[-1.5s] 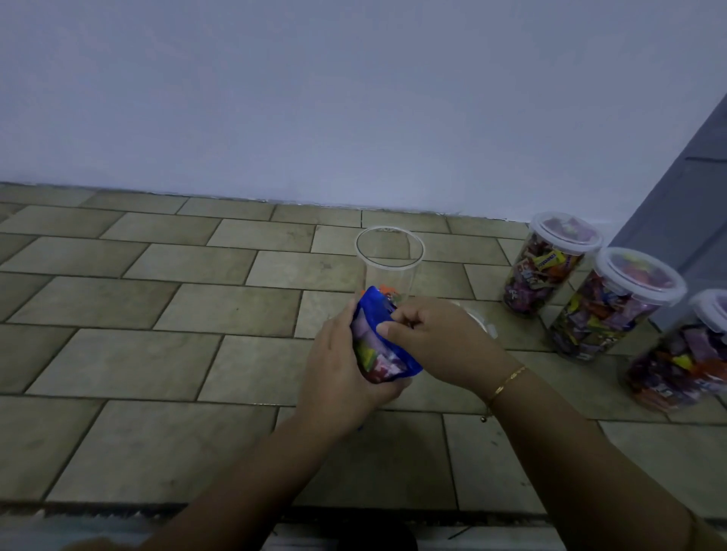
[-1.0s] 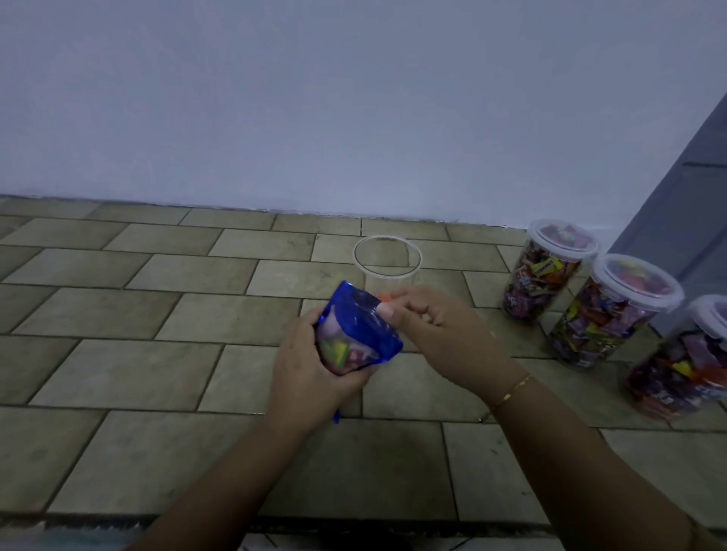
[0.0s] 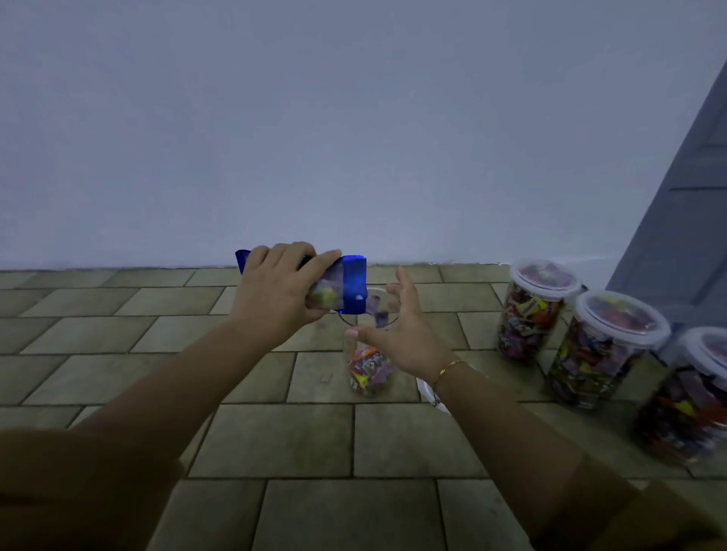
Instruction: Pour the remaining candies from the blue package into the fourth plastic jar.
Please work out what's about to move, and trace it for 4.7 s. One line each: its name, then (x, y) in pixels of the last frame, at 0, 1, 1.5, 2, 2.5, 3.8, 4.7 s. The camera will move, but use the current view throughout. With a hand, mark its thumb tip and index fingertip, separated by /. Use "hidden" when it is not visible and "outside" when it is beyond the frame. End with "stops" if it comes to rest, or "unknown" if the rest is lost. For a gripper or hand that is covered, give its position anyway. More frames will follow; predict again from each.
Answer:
blue candy package: (316, 281) (333, 271) (339, 272) (340, 267) (340, 259) (358, 261) (349, 246)
left hand: (323, 305)/(328, 249) (317, 291)/(357, 247) (314, 286)/(357, 252) (314, 278)/(363, 246) (313, 269)/(367, 236) (342, 287)/(320, 203) (282, 246)/(288, 258)
right hand: (349, 330)/(396, 266) (349, 331)/(390, 273) (338, 337)/(376, 276) (347, 331)/(378, 275) (349, 332)/(381, 276) (406, 267)/(409, 278) (390, 263)/(388, 263)

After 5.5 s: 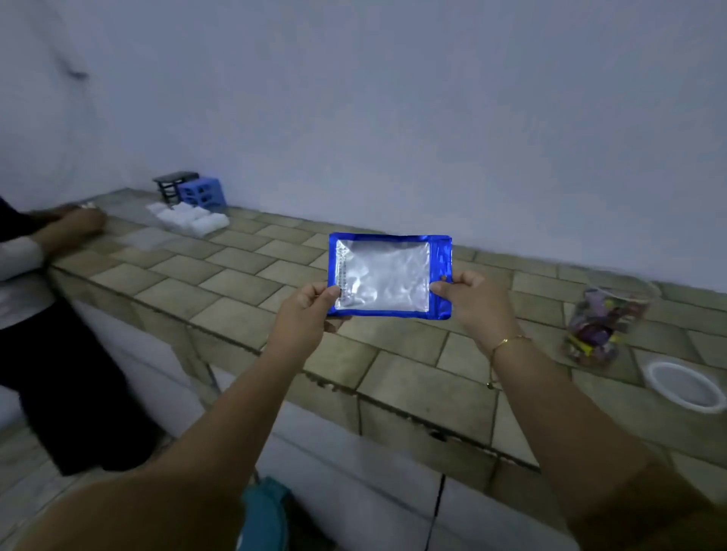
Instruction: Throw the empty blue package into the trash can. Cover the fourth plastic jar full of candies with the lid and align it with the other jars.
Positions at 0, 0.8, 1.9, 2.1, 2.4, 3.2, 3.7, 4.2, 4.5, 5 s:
blue candy package: (389, 276) (158, 473) outside outside outside hidden hidden hidden hidden hidden
round white-rimmed jar lid: (685, 385) (685, 385) (685, 385) (685, 385) (685, 385) (685, 385) (685, 385) (685, 385) (674, 389) (623, 395)
left hand: (333, 289)/(340, 297) (75, 511)/(78, 524) outside outside outside (281, 411)/(290, 418) (557, 380)/(564, 389) (678, 405)/(683, 381) (664, 401)/(676, 386) (595, 393)/(598, 390)
right hand: (432, 285)/(433, 287) (186, 470)/(189, 469) outside outside outside (309, 432)/(315, 419) (588, 395)/(576, 381) (683, 405)/(669, 390) (677, 414)/(661, 402) (636, 390)/(632, 392)

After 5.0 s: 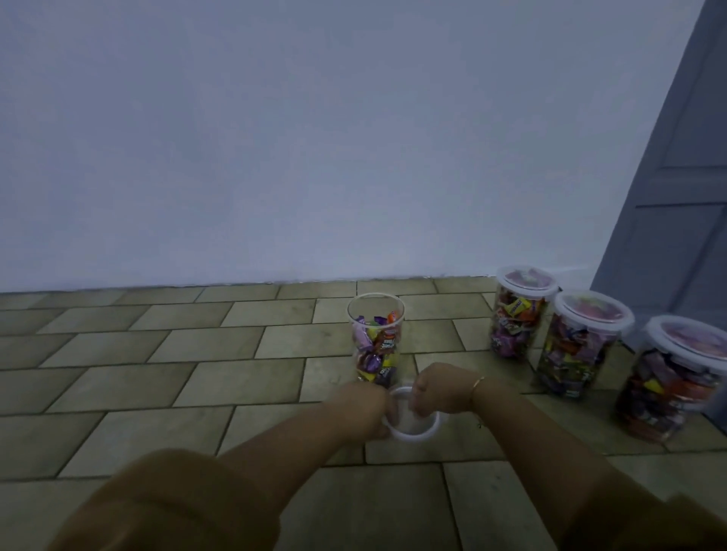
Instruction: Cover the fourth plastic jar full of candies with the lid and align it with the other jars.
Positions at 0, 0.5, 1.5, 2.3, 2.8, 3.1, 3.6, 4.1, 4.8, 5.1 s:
clear plastic candy jar: (376, 340) (376, 340) (376, 340) (375, 349) (374, 343) (385, 336) (412, 317) (369, 283) (345, 261) (342, 259)
round white-rimmed jar lid: (411, 414) (372, 400) (375, 312) (375, 312) (374, 309) (384, 301) (415, 287) (367, 255) (343, 236) (342, 233)
lidded plastic candy jar: (519, 312) (519, 312) (519, 312) (519, 312) (519, 312) (519, 312) (515, 312) (425, 284) (378, 258) (380, 256)
left hand: (388, 422)/(393, 415) (364, 381)/(371, 379) (352, 289)/(349, 290) (338, 290)/(360, 302) (338, 291)/(357, 299) (393, 313)/(371, 294) (433, 319)/(398, 264) (384, 276)/(351, 242) (358, 255)/(327, 228) (365, 263)/(328, 231)
right hand: (416, 408)/(418, 407) (381, 402)/(382, 395) (392, 286)/(387, 296) (403, 289)/(379, 302) (410, 284)/(380, 305) (409, 273)/(399, 311) (480, 300)/(501, 257) (405, 274)/(421, 248) (369, 248)/(369, 221) (388, 254)/(393, 225)

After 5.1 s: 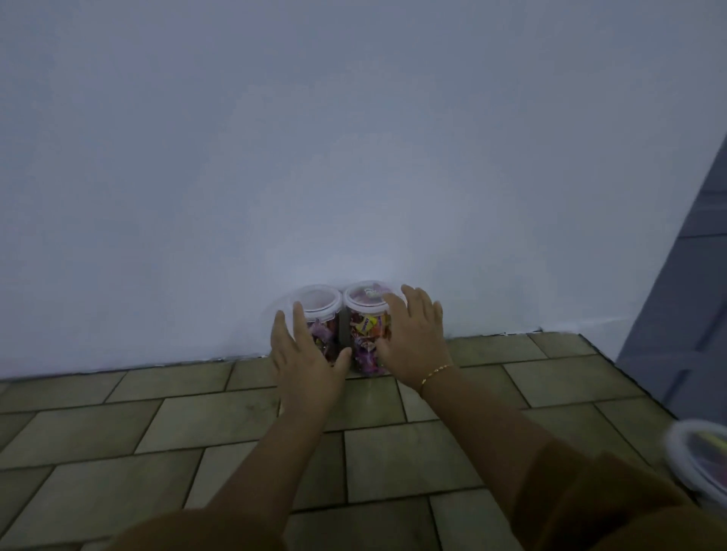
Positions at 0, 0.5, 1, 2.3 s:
lidded plastic candy jar: (702, 477) (702, 477) (692, 506) (410, 324)
lidded plastic candy jar: outside outside outside (480, 318)
left hand: (349, 348)/(293, 304) (625, 486)/(601, 371) outside (415, 312)/(426, 274)
right hand: (382, 335)/(387, 290) (600, 417)/(609, 348) outside (472, 308)/(461, 283)

